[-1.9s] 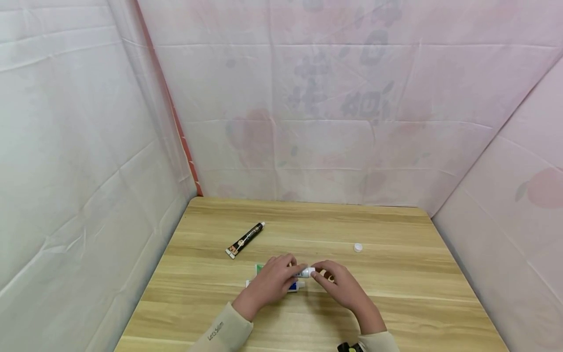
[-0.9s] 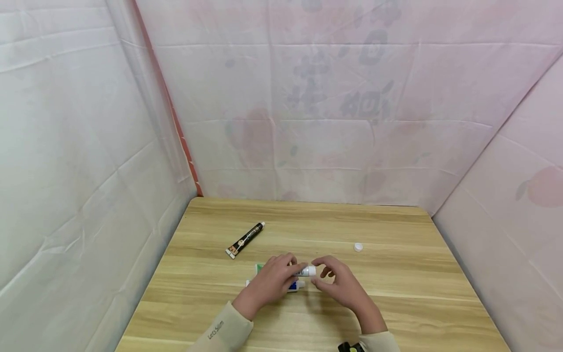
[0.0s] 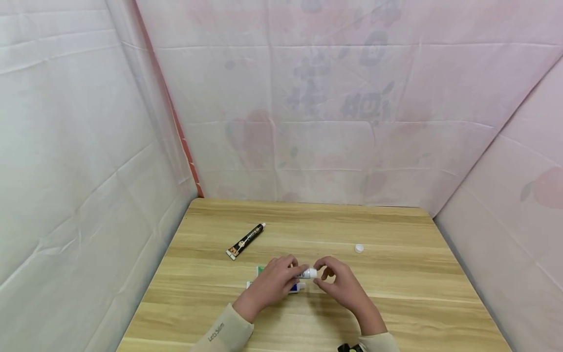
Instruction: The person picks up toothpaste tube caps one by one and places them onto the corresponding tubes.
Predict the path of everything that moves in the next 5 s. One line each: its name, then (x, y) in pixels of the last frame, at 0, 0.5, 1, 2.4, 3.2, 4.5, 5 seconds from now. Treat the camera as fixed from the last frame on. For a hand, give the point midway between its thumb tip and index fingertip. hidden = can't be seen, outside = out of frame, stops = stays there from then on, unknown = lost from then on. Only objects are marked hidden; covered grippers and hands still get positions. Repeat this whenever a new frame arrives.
green and white toothpaste tube: (304, 275) (304, 274) (304, 274) (303, 276) (295, 270) stops
white toothpaste cap: (314, 274) (314, 273) (314, 272) (314, 274) (307, 269) (300, 266) (300, 268)
left hand: (310, 277) (310, 276) (310, 276) (309, 278) (304, 273) (298, 269) (297, 271)
right hand: (319, 278) (318, 277) (318, 277) (315, 279) (319, 273) (325, 277) (333, 270)

